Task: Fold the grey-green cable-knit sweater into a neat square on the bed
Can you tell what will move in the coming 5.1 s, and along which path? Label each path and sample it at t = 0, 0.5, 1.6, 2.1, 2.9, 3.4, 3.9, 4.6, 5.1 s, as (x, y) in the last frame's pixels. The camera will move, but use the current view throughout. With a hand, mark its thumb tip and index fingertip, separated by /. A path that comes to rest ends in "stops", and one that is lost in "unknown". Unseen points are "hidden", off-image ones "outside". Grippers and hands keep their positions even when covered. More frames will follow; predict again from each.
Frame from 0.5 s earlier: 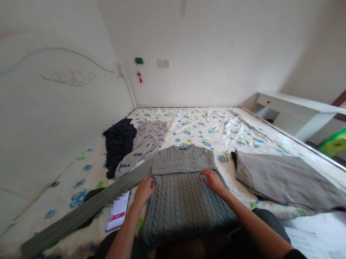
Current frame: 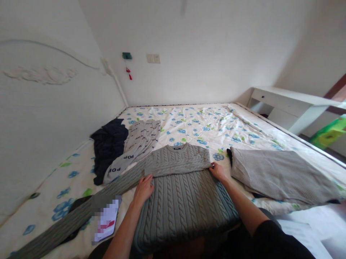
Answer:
left hand: (150, 186)/(155, 177) (151, 187)/(156, 181) (70, 249)/(74, 235) (59, 219)/(52, 213) (159, 183)/(163, 177) (154, 174)/(155, 173) (142, 182)/(143, 182) (151, 175)/(153, 173) (155, 177)/(155, 176)
right hand: (210, 168)/(210, 164) (219, 163)/(216, 159) (221, 176)/(220, 172) (221, 176)/(218, 172) (215, 173)/(211, 171) unknown

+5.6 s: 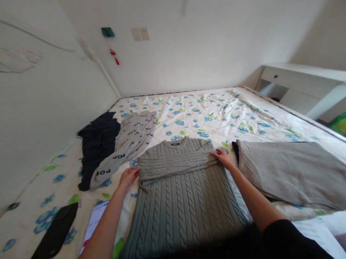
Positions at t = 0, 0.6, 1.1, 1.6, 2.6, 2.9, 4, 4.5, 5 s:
grey-green cable-knit sweater: (183, 189) (183, 185) (187, 174) (188, 181) (190, 170) (188, 169) (188, 178) (190, 186) (188, 177)
left hand: (140, 167)/(138, 167) (153, 144)/(152, 144) (158, 158)/(156, 159) (140, 257)/(146, 238) (177, 124)/(172, 126) (175, 125)/(171, 125) unknown
right hand: (211, 152)/(213, 149) (207, 135)/(209, 127) (215, 153)/(216, 153) (236, 213)/(232, 205) (216, 168)/(219, 163) (216, 168)/(219, 162) (235, 208)/(232, 202) (238, 207)/(247, 207) (219, 148)/(221, 148)

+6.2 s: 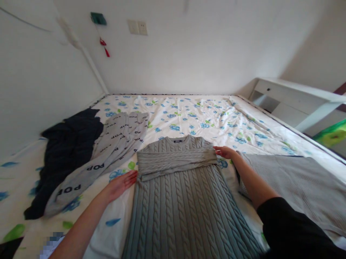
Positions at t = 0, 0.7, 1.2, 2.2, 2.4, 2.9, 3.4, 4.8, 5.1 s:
grey-green cable-knit sweater: (182, 191) (183, 194) (187, 234) (190, 240) (188, 229) (191, 233) (191, 240) (185, 203) (187, 206)
left hand: (136, 170)/(137, 172) (135, 167)/(134, 164) (124, 224)/(126, 214) outside (128, 238)/(130, 223) (138, 242)/(137, 229) outside/(132, 241) outside/(135, 226) outside
right hand: (212, 147)/(215, 148) (233, 152)/(227, 155) (230, 192)/(228, 182) outside (235, 197)/(234, 191) (230, 198)/(233, 194) (238, 211)/(240, 208) (239, 224)/(234, 208) (250, 221)/(246, 210)

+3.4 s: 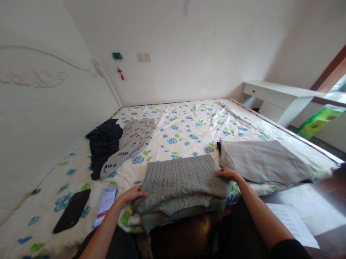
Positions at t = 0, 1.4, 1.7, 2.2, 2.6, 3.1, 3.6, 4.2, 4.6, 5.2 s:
grey-green cable-knit sweater: (183, 186) (180, 169) (181, 171) (179, 172) (179, 171) (179, 172) stops
left hand: (149, 191)/(149, 186) (153, 192)/(150, 183) (150, 205)/(146, 199) (165, 195)/(170, 189) (163, 203)/(169, 200) (149, 179)/(144, 184) (148, 187)/(140, 192) (150, 201)/(140, 204) (146, 182)/(147, 179) (161, 160)/(159, 156)
right hand: (214, 173)/(216, 172) (213, 180)/(213, 173) (223, 179)/(221, 174) (203, 186)/(198, 183) (204, 193)/(200, 191) (212, 168)/(215, 167) (215, 175)/(218, 177) (224, 183)/(223, 181) (209, 162)/(208, 157) (200, 163)/(200, 156)

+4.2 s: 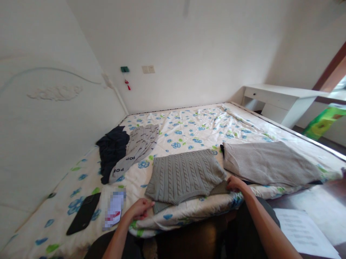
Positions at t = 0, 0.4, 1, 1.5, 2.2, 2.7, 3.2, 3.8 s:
left hand: (157, 204)/(147, 207) (152, 185)/(153, 182) (166, 164)/(164, 160) (161, 166)/(159, 160) (160, 166)/(158, 160) (160, 166)/(158, 160) (179, 160)/(180, 155) (164, 161)/(161, 158)
right hand: (230, 186)/(229, 184) (214, 165)/(213, 160) (204, 166)/(204, 159) (175, 161)/(177, 156) (182, 159)/(184, 154) (204, 154)/(207, 150) (182, 156)/(182, 152) (210, 155)/(212, 151)

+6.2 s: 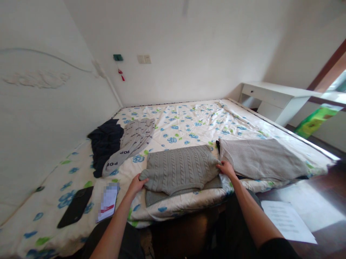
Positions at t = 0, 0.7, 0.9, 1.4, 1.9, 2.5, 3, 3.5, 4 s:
left hand: (149, 178)/(147, 174) (172, 187)/(173, 186) (172, 191)/(173, 190) (155, 167)/(150, 168) (150, 162)/(149, 161) (170, 179)/(169, 169) (163, 161)/(165, 156) (159, 162)/(157, 156) (158, 162)/(157, 157)
right hand: (216, 165)/(217, 164) (199, 181)/(199, 182) (203, 176)/(203, 177) (209, 156)/(212, 154) (207, 153)/(211, 150) (191, 171)/(191, 161) (190, 174)/(192, 163) (173, 161)/(173, 155) (177, 154)/(180, 149)

